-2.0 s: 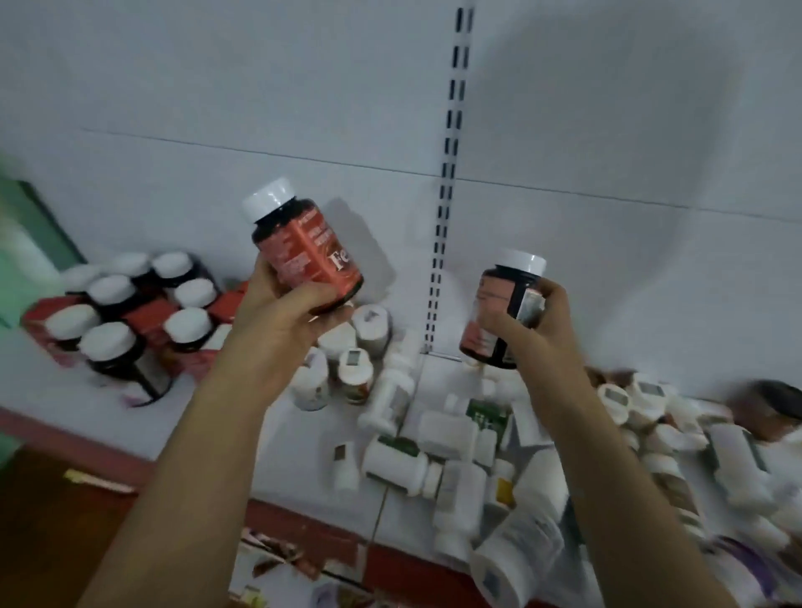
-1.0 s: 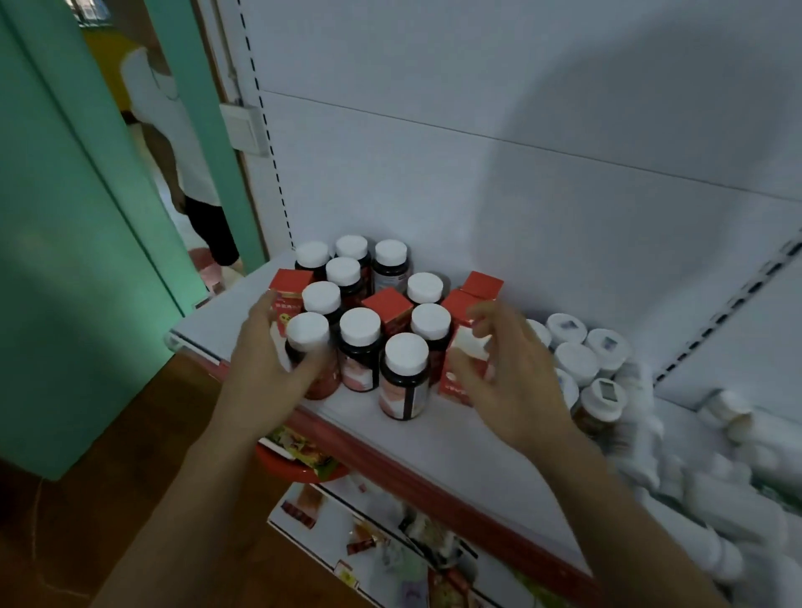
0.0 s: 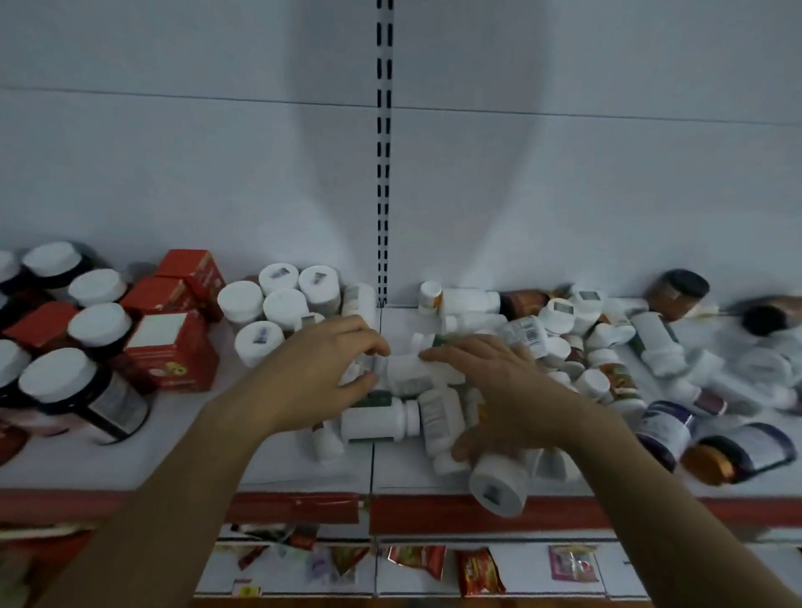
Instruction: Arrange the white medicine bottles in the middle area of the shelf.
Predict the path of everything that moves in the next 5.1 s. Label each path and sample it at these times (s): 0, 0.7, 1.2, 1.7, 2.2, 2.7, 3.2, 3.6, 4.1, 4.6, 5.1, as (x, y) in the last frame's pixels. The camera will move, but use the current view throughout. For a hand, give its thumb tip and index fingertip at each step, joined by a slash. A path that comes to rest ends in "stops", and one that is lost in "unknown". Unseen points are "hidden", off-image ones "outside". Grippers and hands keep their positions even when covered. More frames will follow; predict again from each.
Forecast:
white jar with blue lid sticker: (360, 370) (360, 360) (368, 341) (218, 359) (237, 365) (259, 337) (246, 342) stops
white jar with blue lid sticker: (501, 479) (496, 375) (511, 314) (363, 336) (360, 341) stops
white jar with blue lid sticker: hidden hidden hidden hidden hidden hidden (486, 331) (508, 310) (584, 307) (583, 313) (533, 302)
white bottle with orange label and green cap sticker: (309, 323) (309, 323) (309, 323) (309, 323) (314, 331) (425, 293) (430, 308) stops
left hand: (380, 371)/(392, 351) (380, 370)/(382, 341) (390, 360)/(370, 306) (242, 371)/(209, 315) (250, 374)/(234, 319) (269, 340)/(265, 299) (375, 308)/(362, 286) (395, 299)/(375, 271) (501, 330)/(514, 309) (490, 341)/(517, 306) (402, 403)/(456, 396)
right hand: (448, 447)/(420, 344) (501, 420)/(498, 360) (499, 336)/(527, 272) (356, 343)/(355, 311) (310, 341)/(306, 311) (413, 298)/(410, 271) (487, 358)/(468, 317) (502, 334)/(506, 289) (577, 298)/(608, 264) (571, 302)/(606, 262) (525, 293)/(561, 250)

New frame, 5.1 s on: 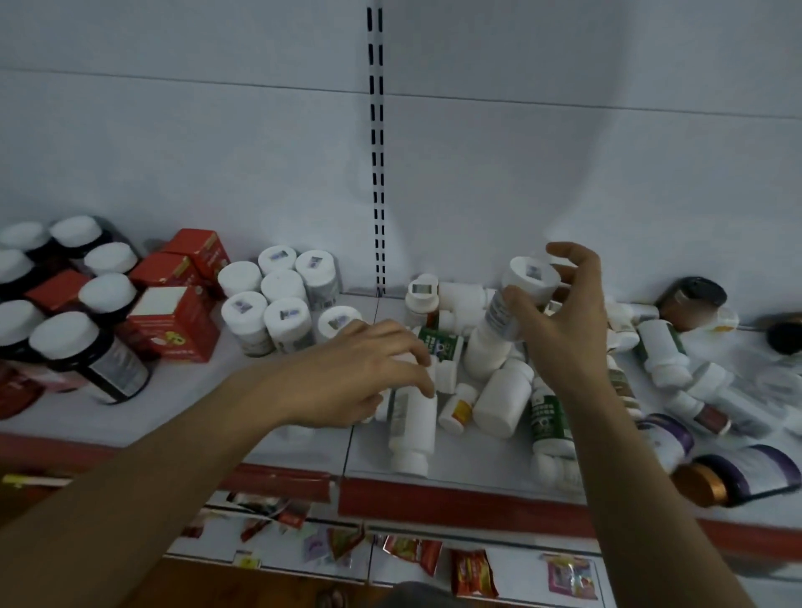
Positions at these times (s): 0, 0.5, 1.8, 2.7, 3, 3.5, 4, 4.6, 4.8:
white jar with blue lid sticker: (338, 326) (338, 326) (294, 326) (283, 328) stops
white jar with blue lid sticker: (519, 298) (604, 305) (357, 281) stops
small white bottle with green print: hidden hidden hidden (584, 393) (584, 393) (584, 393) (584, 393) (602, 367) (628, 292)
small white bottle: hidden hidden hidden hidden hidden (660, 313) (659, 303) (658, 290) (748, 283)
white bottle with green label: (664, 352) (664, 352) (664, 352) (664, 352) (654, 342) (684, 334) (675, 342) stops
left hand: (377, 389)/(430, 387) (515, 378)/(508, 367) (295, 355)/(291, 265) (525, 290)/(530, 266) (605, 310)/(612, 287) (624, 296)/(621, 280) (637, 305)/(631, 303) (620, 366)/(621, 347) (639, 294)/(623, 290)
right hand: (509, 289)/(550, 246) (628, 291)/(675, 266) (337, 326)/(349, 286) (711, 370)/(714, 340) (638, 362)/(653, 312) (686, 336)/(686, 305) (664, 298)/(649, 289) (642, 297)/(648, 284) (715, 290)/(722, 283)

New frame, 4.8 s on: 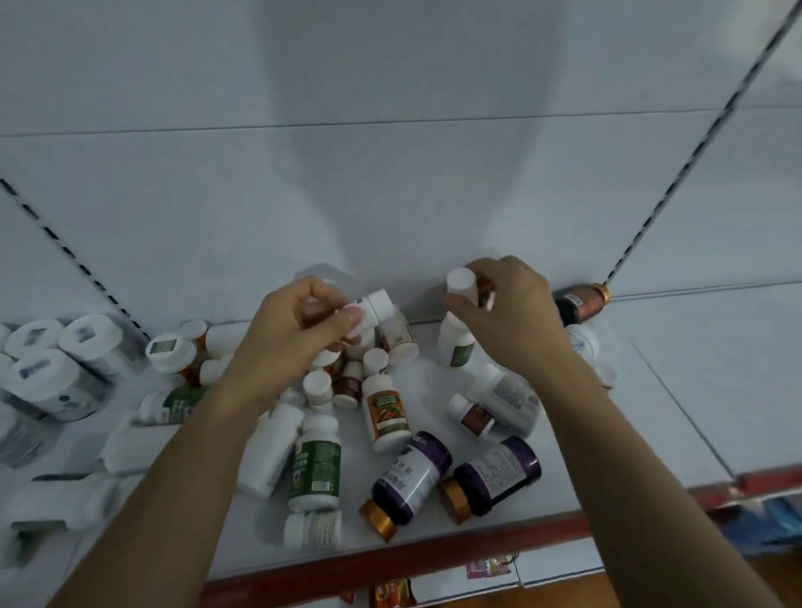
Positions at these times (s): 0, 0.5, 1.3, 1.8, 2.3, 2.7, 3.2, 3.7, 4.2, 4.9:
small white bottle with green print: (368, 311) (456, 310) (702, 294) (696, 299) stops
small white bottle: (462, 286) (610, 303) outside outside stops
small white bottle with maroon label: (376, 362) (376, 362) (376, 362) (376, 362) (376, 362) (377, 358) (477, 294) (657, 306) (706, 325) (706, 325)
small white bottle with yellow label: (499, 308) (499, 308) (499, 308) (499, 308) (483, 320) (503, 315) (540, 284) outside (779, 332) (771, 332)
small white bottle with brown label: (599, 379) (599, 379) (599, 379) (599, 379) (599, 379) (599, 379) (599, 379) hidden hidden (639, 372)
left hand: (358, 317)/(348, 314) (465, 311)/(497, 278) (713, 317)/(721, 275) (523, 316)/(523, 303) (381, 382)/(367, 367) (400, 354)/(373, 353) (501, 305)/(492, 268) (674, 316)/(672, 295) (698, 333)/(687, 295) (587, 407)/(584, 364)
right hand: (449, 293)/(461, 283) (601, 310)/(614, 295) outside (632, 308)/(616, 292) (508, 326)/(485, 314) (498, 329)/(511, 299) (538, 298)/(539, 263) outside (798, 345)/outside (604, 384)/(605, 365)

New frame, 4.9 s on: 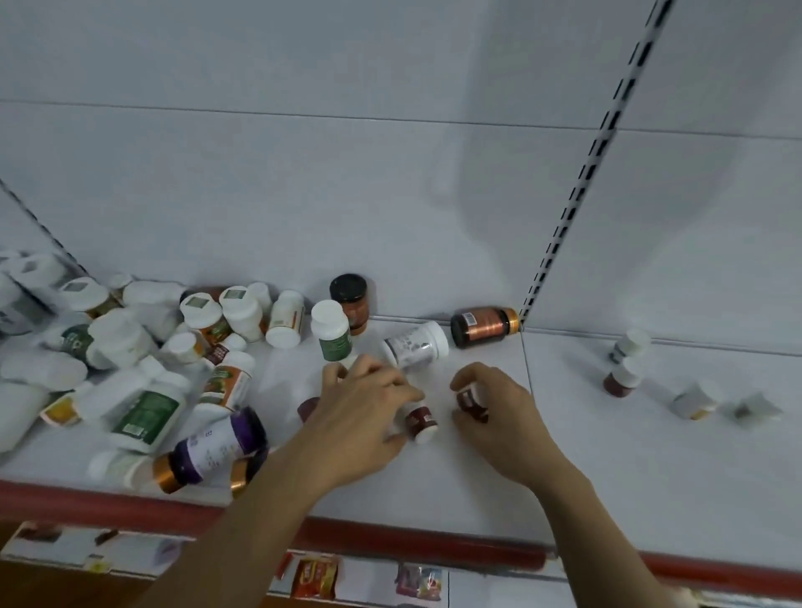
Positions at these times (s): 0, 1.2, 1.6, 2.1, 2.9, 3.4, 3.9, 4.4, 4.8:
small white bottle with maroon label: (419, 420) (644, 400) stops
small white bottle with brown label: (472, 401) (799, 442) hidden hidden hidden (661, 421) hidden hidden hidden
small white bottle with pale yellow label: (186, 347) hidden hidden hidden (185, 345) (292, 296) (574, 388) (620, 401) (620, 401)
small white bottle with maroon label: (309, 410) (309, 410) (309, 410) (309, 410) (300, 358) (424, 313) (692, 423) stops
left hand: (414, 425)/(431, 382) (646, 428)/(628, 391) (426, 378)/(419, 349) (189, 375)/(176, 348) (194, 346)/(184, 329) (274, 300)/(279, 297) (595, 403)/(575, 379) (616, 419)/(601, 380) (336, 354)/(323, 319)
right hand: (459, 410)/(455, 389) (739, 442)/(778, 444) (655, 385)/(656, 365) (339, 330)/(333, 312) (276, 372)/(284, 349) (406, 322)/(419, 300) (681, 429)/(699, 413) (704, 395)/(708, 367) (537, 338)/(529, 313)

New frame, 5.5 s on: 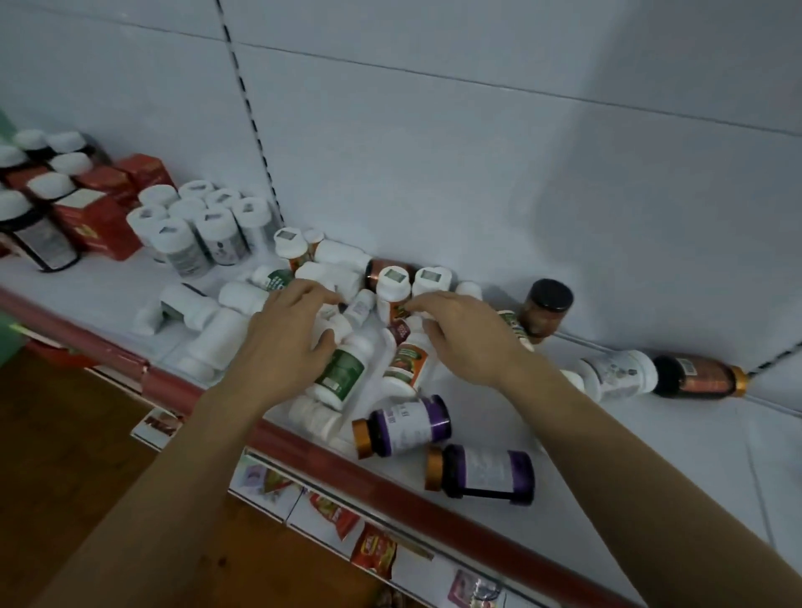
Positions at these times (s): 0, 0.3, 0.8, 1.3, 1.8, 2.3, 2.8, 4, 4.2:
small white bottle with teal label: (360, 308) (360, 308) (351, 285) (341, 256) (568, 288) outside outside stops
small white bottle with maroon label: (402, 330) (392, 330) (404, 322) (406, 313) (717, 367) outside outside hidden hidden
left hand: (330, 334)/(339, 305) (327, 303)/(337, 288) (378, 305)/(357, 288) (346, 263)/(328, 243) (574, 295)/(577, 260) outside outside (301, 355)/(305, 342) (327, 381)/(289, 378)
right hand: (427, 323)/(411, 312) (394, 335)/(393, 327) (408, 321)/(422, 330) (404, 311)/(419, 303) (684, 363)/(716, 348) outside outside (422, 382)/(390, 353) (428, 365)/(398, 331)

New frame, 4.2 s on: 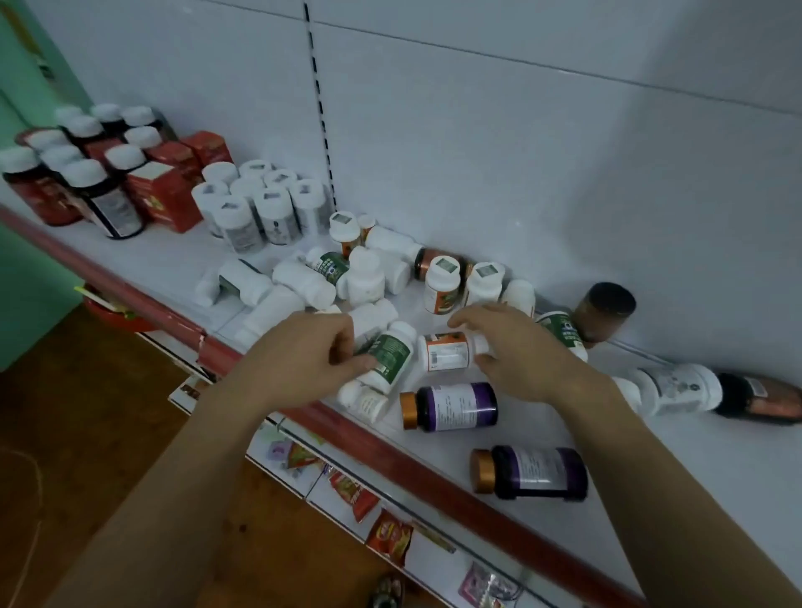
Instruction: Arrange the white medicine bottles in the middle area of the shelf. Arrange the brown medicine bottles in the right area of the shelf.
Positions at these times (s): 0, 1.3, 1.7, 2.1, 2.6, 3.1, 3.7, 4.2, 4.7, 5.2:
small white bottle with brown label: (207, 287) (238, 281) (401, 269) (770, 413) outside hidden hidden hidden hidden hidden
small white bottle with yellow-orange label: hidden (305, 323) (583, 295) outside outside outside stops
white jar with blue lid sticker: (677, 390) (677, 390) (677, 390) (677, 390) (677, 390) (677, 390) (637, 364) (657, 357) (652, 361) (652, 361)
brown bottle with orange cap: (603, 313) (603, 313) (603, 313) (603, 313) (603, 313) (603, 313) (603, 313) (608, 313) (601, 314) (591, 277)
brown bottle with orange cap: (759, 397) (759, 397) (759, 397) (759, 397) (759, 397) (759, 397) (759, 397) (759, 397) (762, 403) (795, 380)
left hand: (380, 364)/(344, 357) (246, 279)/(229, 262) (414, 268)/(413, 247) outside outside (627, 388)/(617, 344) (491, 317)/(495, 285) (632, 307)/(621, 280) (610, 287)/(619, 288) (622, 304)/(617, 273)
right hand: (477, 358)/(449, 321) (319, 315)/(317, 302) (582, 291)/(579, 288) outside outside outside (625, 389)/(641, 340) (645, 348)/(682, 321) (760, 441)/(771, 378) (775, 378)/outside

